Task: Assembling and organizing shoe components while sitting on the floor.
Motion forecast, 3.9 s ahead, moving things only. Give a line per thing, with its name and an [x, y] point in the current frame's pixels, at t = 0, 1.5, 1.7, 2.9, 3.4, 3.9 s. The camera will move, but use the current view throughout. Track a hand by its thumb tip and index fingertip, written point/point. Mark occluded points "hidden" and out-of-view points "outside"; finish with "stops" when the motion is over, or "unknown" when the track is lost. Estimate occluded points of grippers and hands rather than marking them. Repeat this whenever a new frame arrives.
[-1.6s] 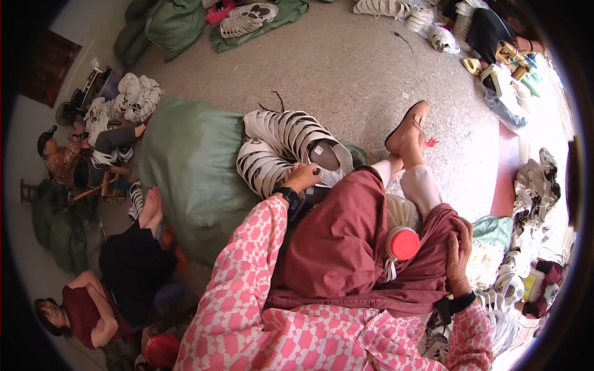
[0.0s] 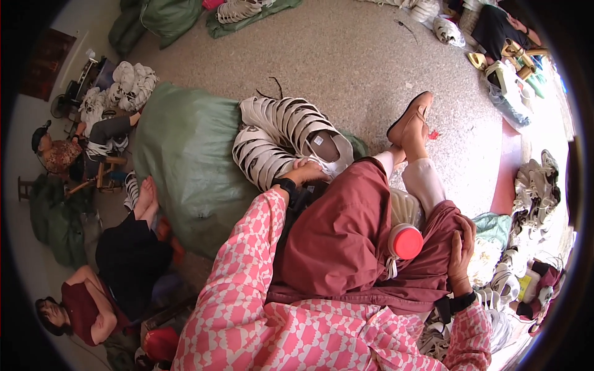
white shoelace: hidden [290, 222] [277, 225] hidden hidden hidden
left hand: [329, 181]/[323, 180] [258, 247]/[265, 261] [243, 258]/[236, 262] [286, 192]/[280, 176] [293, 186]/[278, 167] [294, 181]/[275, 164]

